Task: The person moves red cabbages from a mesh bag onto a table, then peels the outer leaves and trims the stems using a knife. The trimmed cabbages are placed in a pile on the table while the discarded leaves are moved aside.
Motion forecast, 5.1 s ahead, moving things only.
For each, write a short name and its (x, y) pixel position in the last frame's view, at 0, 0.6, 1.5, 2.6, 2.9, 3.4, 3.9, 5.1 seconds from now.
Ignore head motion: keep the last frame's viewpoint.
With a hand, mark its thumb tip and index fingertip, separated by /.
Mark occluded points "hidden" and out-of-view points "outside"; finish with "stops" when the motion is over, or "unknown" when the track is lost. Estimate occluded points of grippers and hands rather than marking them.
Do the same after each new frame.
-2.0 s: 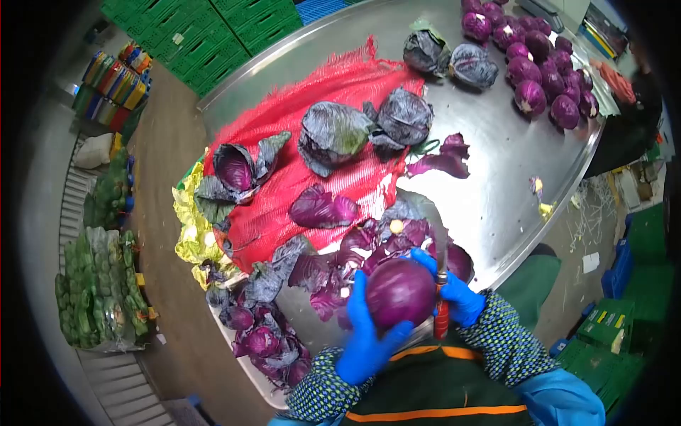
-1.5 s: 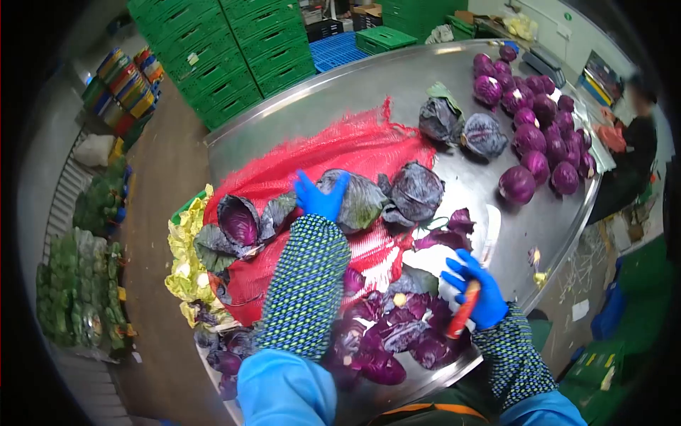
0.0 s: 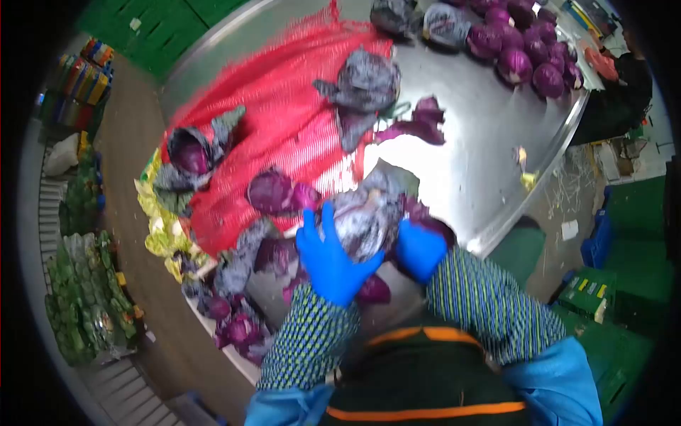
red-handled knife: hidden (373, 245) (375, 232) (364, 217) (386, 273) (363, 266) (340, 257) (446, 162)
large red cabbage: (362, 224) (312, 265) (328, 271) (327, 287) (291, 306) (324, 293) (324, 290) (331, 312)
cupped grey-purple cabbage leaf: hidden hidden hidden hidden (358, 301) (341, 169) stops
left hand: (374, 256)/(325, 207) (324, 289)/(276, 244) (367, 280)/(315, 245) (361, 305)/(318, 268) (286, 316)/(263, 299) (354, 309)/(309, 264) (352, 298)/(301, 264) (295, 324)/(310, 279)
right hand: (403, 241)/(405, 234) (357, 276)/(365, 232) (384, 249)/(371, 224) (360, 233)/(369, 220) (385, 269)/(385, 252) (384, 286)/(372, 262) (366, 278)/(353, 260) (418, 194)/(425, 173)

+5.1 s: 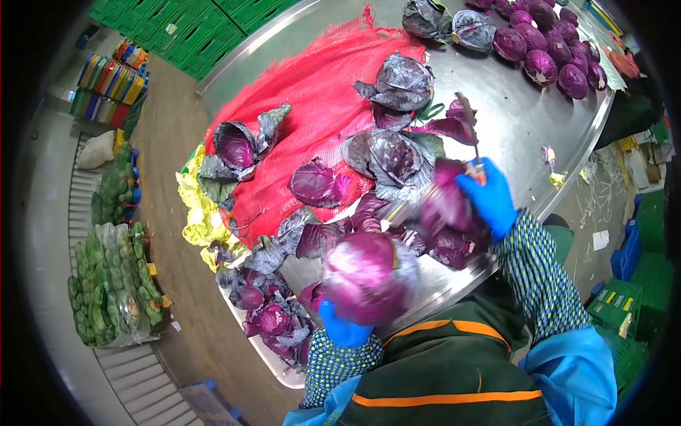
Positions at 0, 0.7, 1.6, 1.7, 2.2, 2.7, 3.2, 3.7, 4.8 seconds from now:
red-handled knife: (476, 154) (411, 211) (461, 225) (450, 238) (404, 247) (403, 244) (413, 229) (418, 240) (401, 233)
large red cabbage: (367, 277) (382, 252) (375, 276) (388, 277) (390, 256) (389, 254) (385, 262) (382, 269) (378, 285)
torn purple cabbage leaf: (447, 200) (444, 141) stops
left hand: (330, 300)/(347, 260) (383, 273)/(343, 250) (385, 293)/(346, 255) (396, 302)/(367, 253) (409, 274)/(365, 234) (409, 269)/(365, 230) (404, 290)/(359, 252) (397, 296)/(349, 263) (388, 307)/(350, 273)
right hand: (451, 184)/(457, 165) (414, 248)/(418, 238) (449, 254)/(451, 241) (444, 248)/(445, 224) (438, 273)/(418, 249) (435, 268)/(415, 244) (394, 251)/(412, 219) (410, 258)/(414, 244) (398, 250)/(400, 249)

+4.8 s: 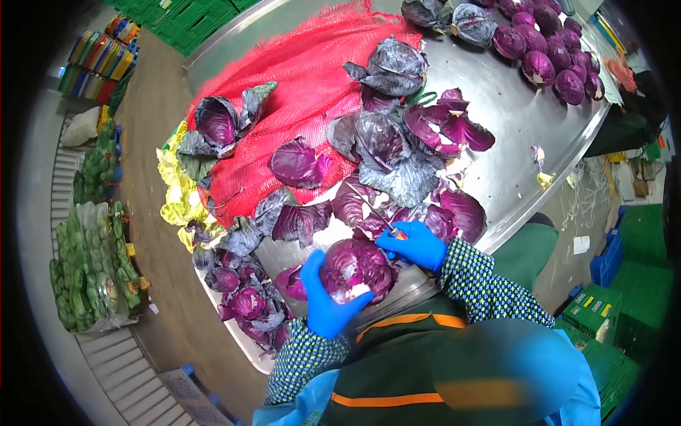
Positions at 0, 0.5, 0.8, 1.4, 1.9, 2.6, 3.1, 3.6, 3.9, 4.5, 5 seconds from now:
red-handled knife: (383, 219) (405, 227) (420, 198) (417, 176) (403, 187) (432, 216) (431, 211) (435, 213) (436, 216) (435, 214) (443, 229)
large red cabbage: (356, 273) (357, 275) (369, 250) (391, 222) (384, 247) (406, 250) stops
oval purple cabbage leaf: hidden hidden hidden hidden (363, 213) (292, 154) stops
left hand: (366, 296)/(328, 258) (297, 251)/(310, 252) (342, 268)/(329, 247) (335, 211)/(341, 220) (372, 265)/(349, 232) (373, 258)/(352, 237) (392, 275)/(373, 252) (387, 273)/(373, 249) (382, 273)/(372, 249) (385, 267)/(378, 254) (375, 256)/(371, 238)
right hand: (379, 237)/(381, 236) (388, 248)/(391, 245) (400, 220)/(405, 222) (405, 190)/(406, 180) (389, 219)/(389, 216) (416, 235)/(423, 218) (418, 222)/(416, 220) (422, 222)/(420, 221) (423, 223)/(421, 223) (424, 223)/(421, 223) (435, 239)/(426, 225)

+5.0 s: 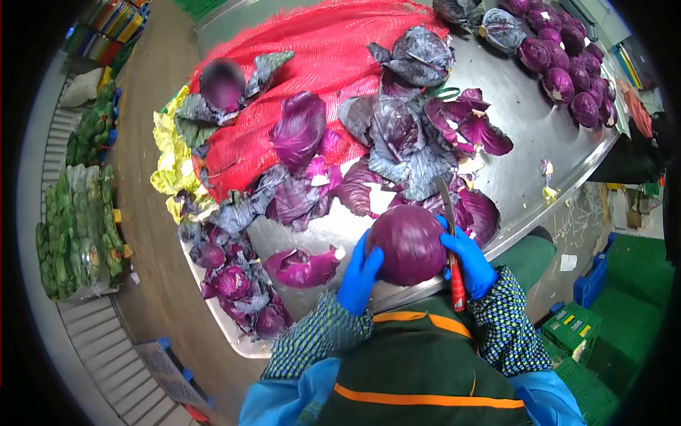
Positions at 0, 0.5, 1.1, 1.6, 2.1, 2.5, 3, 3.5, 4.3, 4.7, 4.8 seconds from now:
red-handled knife: (451, 229) (441, 224) (469, 234) (410, 208) (433, 184) (424, 220) (394, 219) (429, 212) (445, 235) (393, 223) (418, 184)
large red cabbage: (406, 245) (398, 239) (386, 231) (401, 234) (368, 257) (372, 245) (377, 240) (352, 233) (376, 245) (385, 244) (389, 249)
left hand: (380, 248)/(375, 228) (386, 261)/(358, 208) (394, 257)/(359, 202) (416, 257)/(382, 204) (384, 304)/(328, 229) (397, 279)/(339, 223) (398, 264)/(346, 214) (337, 248)/(324, 209) (389, 276)/(343, 216) (402, 265)/(358, 216) (406, 277)/(368, 228)
right hand: (444, 239)/(433, 223) (425, 239)/(422, 213) (451, 255)/(459, 229) (437, 229)/(425, 200) (420, 199)/(432, 186) (433, 248)/(417, 223) (423, 244)/(411, 213) (413, 236)/(419, 213) (442, 253)/(446, 221) (425, 241)/(411, 217) (425, 219)/(418, 195)

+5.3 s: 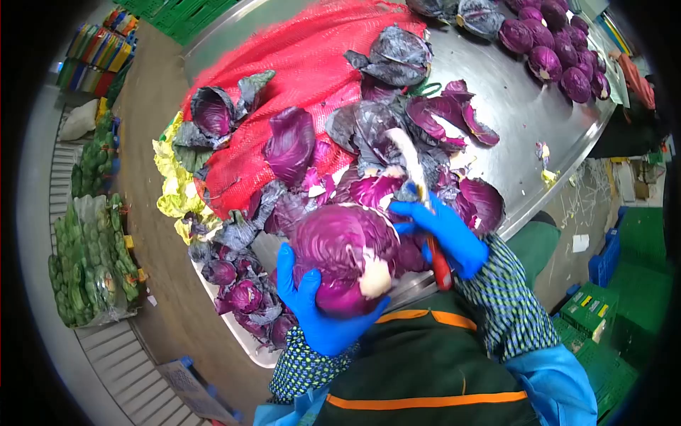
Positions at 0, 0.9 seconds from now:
red-handled knife: (424, 197) (441, 156)
left hand: (380, 299)/(315, 260) (301, 279)/(322, 235)
right hand: (405, 217)/(401, 198) (420, 180)/(422, 162)

